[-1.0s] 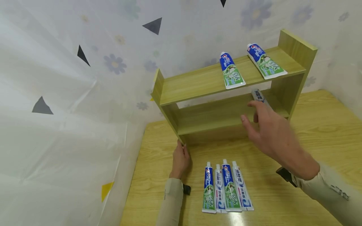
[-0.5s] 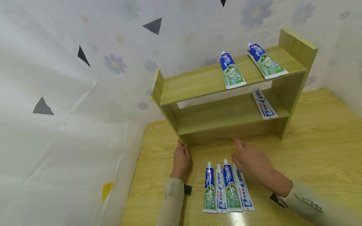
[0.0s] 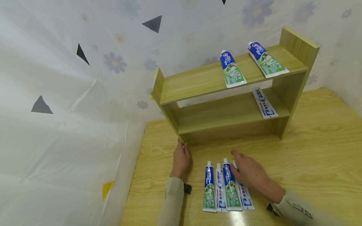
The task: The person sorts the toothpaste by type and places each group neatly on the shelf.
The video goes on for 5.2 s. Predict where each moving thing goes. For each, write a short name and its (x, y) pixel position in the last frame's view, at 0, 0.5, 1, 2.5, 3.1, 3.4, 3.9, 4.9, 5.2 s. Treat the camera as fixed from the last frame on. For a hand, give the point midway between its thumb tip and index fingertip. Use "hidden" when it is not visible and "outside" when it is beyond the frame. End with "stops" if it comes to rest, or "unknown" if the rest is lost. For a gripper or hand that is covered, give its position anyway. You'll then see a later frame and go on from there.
white toothpaste tube: (243, 188) (243, 186) (246, 185) (238, 160) (237, 148) (237, 137) (239, 122) (236, 110) (236, 109)
right hand: (233, 160) (234, 165) (238, 169) (231, 143) (231, 133) (232, 123) (233, 109) (231, 98) (232, 95)

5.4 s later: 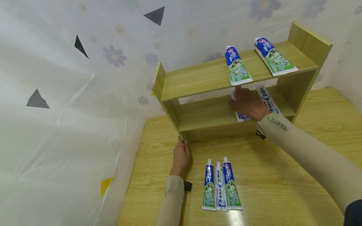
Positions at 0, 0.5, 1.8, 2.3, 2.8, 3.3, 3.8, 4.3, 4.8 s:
right hand: (235, 93) (236, 96) (246, 112) (239, 136) (232, 156) (229, 167) (227, 172) (227, 173) (227, 175)

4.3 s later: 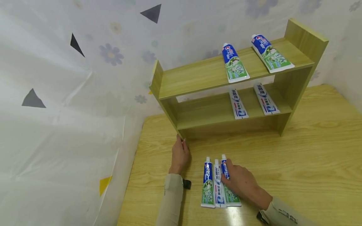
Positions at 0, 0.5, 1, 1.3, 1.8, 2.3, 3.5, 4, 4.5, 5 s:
blue and green toothpaste tube: (228, 181) (229, 181) (230, 181) (231, 179) (231, 178) (231, 173) (230, 140) (231, 124) (217, 97) (209, 85)
right hand: (225, 171) (225, 173) (226, 173) (227, 171) (227, 166) (228, 160) (227, 128) (230, 112) (216, 84) (208, 71)

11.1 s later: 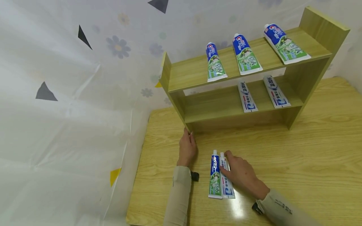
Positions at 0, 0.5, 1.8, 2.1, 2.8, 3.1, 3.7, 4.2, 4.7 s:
white toothpaste tube: (226, 176) (229, 176) (231, 171) (232, 165) (230, 144) (226, 138) (223, 117) (219, 106) (216, 105)
right hand: (224, 162) (224, 164) (227, 157) (228, 151) (227, 131) (224, 124) (220, 102) (217, 92) (212, 93)

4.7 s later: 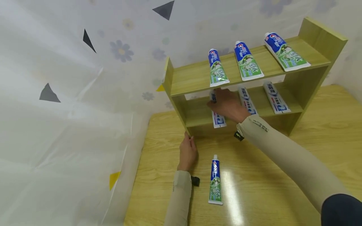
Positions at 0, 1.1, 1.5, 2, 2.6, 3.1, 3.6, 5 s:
blue and green toothpaste tube: (215, 180) (215, 180) (215, 180) (216, 182) (217, 181) (218, 181) (218, 180) (204, 115)
right hand: (213, 98) (217, 117) (216, 165) (214, 167) (213, 168) (212, 168) (210, 166) (198, 101)

